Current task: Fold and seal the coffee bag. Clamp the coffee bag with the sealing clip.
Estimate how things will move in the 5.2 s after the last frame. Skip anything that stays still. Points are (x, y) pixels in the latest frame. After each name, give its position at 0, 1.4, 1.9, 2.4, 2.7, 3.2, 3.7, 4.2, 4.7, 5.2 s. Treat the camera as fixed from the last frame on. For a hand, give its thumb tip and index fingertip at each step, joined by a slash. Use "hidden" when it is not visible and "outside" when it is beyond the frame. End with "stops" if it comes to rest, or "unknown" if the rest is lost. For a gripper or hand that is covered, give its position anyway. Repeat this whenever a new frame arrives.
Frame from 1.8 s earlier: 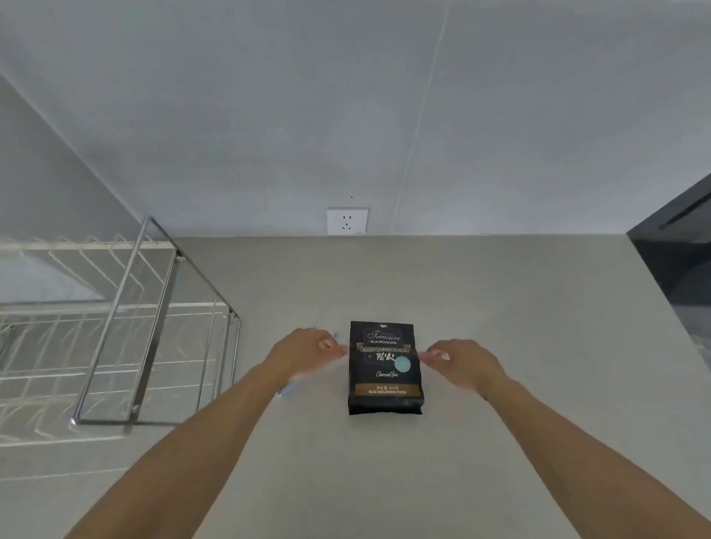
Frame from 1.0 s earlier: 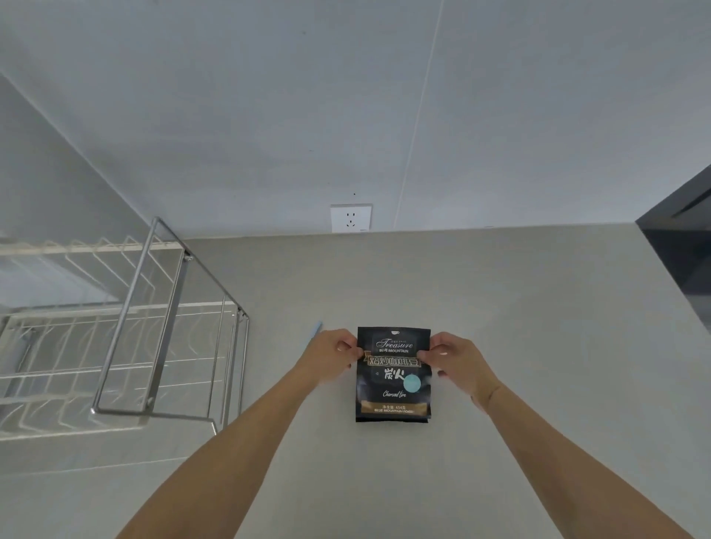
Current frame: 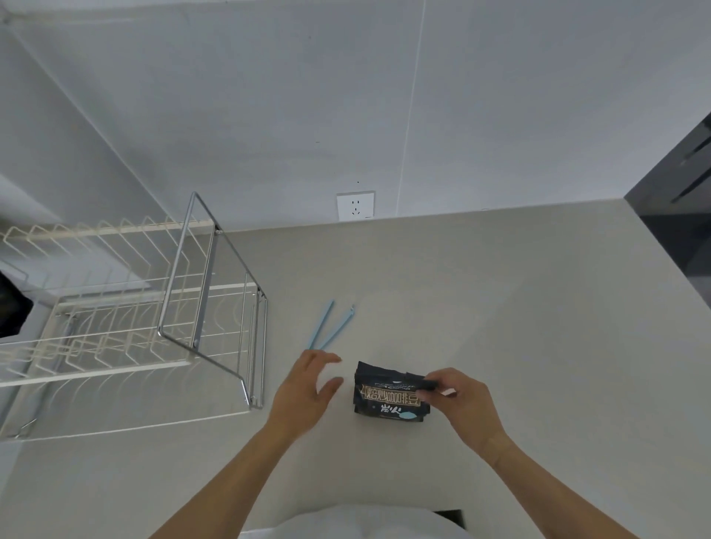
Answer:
small black coffee bag: (391, 393) (392, 395) (393, 399) (394, 398) (394, 397) (397, 398) (411, 402) stops
light blue sealing clip: (331, 328) (371, 377) (396, 382) (397, 383) (398, 382) (400, 379) (414, 382) stops
left hand: (339, 377)/(339, 361) (337, 393)/(337, 389) (360, 384)/(355, 377) (371, 387)/(372, 372) (374, 386)/(373, 374) (375, 386)/(384, 369) (422, 384)/(420, 370) (421, 386)/(415, 376) (413, 389)/(413, 382) (417, 389)/(414, 383)
right hand: (421, 395)/(422, 389) (425, 390)/(423, 384) (435, 402)/(427, 389) (437, 398)/(429, 389) (431, 407)/(433, 377) (428, 391)/(428, 378) (428, 391)/(430, 376) (430, 390)/(432, 379) stops

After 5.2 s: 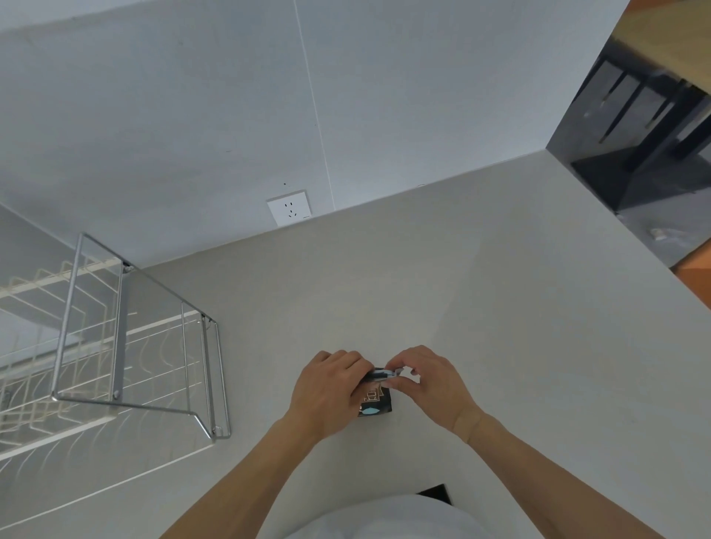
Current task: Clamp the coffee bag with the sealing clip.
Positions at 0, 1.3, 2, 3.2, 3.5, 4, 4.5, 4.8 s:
small black coffee bag: (374, 396) (365, 391) (363, 388) (334, 402) (334, 403) (336, 401) (345, 398) (345, 398)
light blue sealing clip: (378, 374) (367, 374) (368, 372) (326, 386) (327, 388) (326, 389) (339, 383) (341, 387)
left hand: (374, 380)/(370, 374) (362, 361)/(366, 365) (363, 361)/(367, 354) (313, 376)/(314, 371) (317, 380)/(314, 373) (314, 383)/(308, 380) (333, 375)/(329, 372) (327, 376)/(326, 372)
right hand: (384, 377)/(386, 371) (373, 372)/(377, 369) (373, 373)/(375, 363) (320, 375)/(323, 377) (323, 374)/(324, 383) (319, 379)/(320, 379) (330, 381)/(332, 380) (328, 381)/(329, 381)

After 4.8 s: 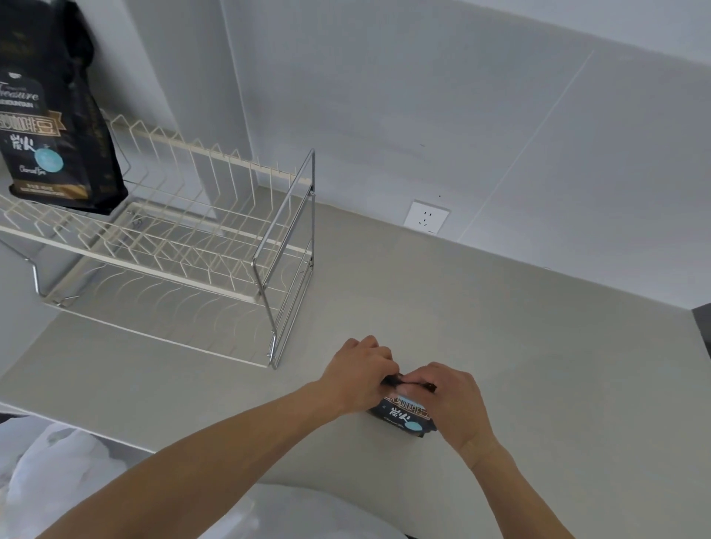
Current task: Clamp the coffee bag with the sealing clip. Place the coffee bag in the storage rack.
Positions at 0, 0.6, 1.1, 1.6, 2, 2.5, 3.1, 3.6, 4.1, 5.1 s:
small black coffee bag: (402, 409) (415, 415) (408, 408) (399, 435) (401, 442) (396, 405) (202, 53) (124, 108) (165, 180) (172, 186)
light blue sealing clip: (404, 397) (417, 402) (412, 398) (401, 423) (406, 432) (404, 384) outside (127, 74) (172, 155) (179, 161)
left hand: (395, 379)/(392, 374) (414, 384)/(407, 379) (389, 383)/(393, 378) (378, 427)/(379, 406) (372, 426)/(377, 410) (366, 378)/(366, 352) (148, 96)/outside (95, 124)/(88, 47) (142, 173)/(146, 135) (150, 203)/(164, 144)
right hand: (400, 385)/(399, 385) (423, 391)/(421, 392) (441, 417)/(439, 405) (419, 436)/(427, 415) (421, 443)/(428, 426) (439, 396)/(444, 379) (202, 57)/outside (129, 139)/(169, 74) (166, 199)/(200, 159) (166, 214)/(217, 160)

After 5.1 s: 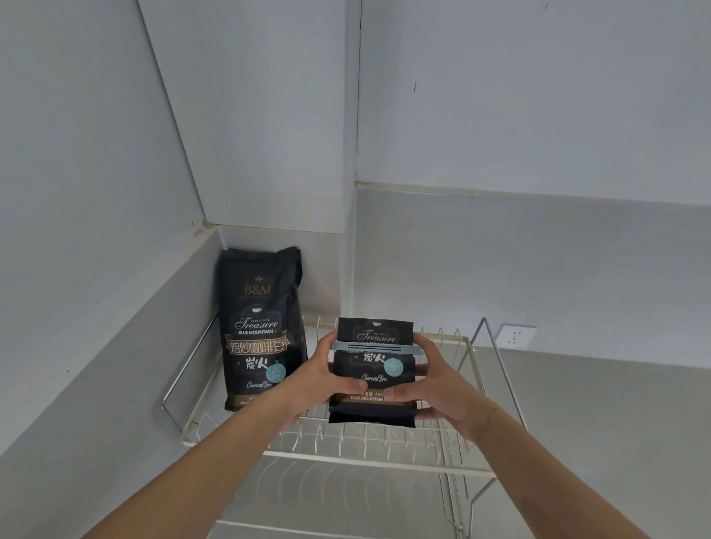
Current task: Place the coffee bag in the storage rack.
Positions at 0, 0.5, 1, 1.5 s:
small black coffee bag: (373, 371) (374, 369) (373, 359) (374, 354)
left hand: (367, 393)/(347, 332) (361, 405)/(345, 331) (360, 395)/(345, 318) (361, 385)/(339, 320)

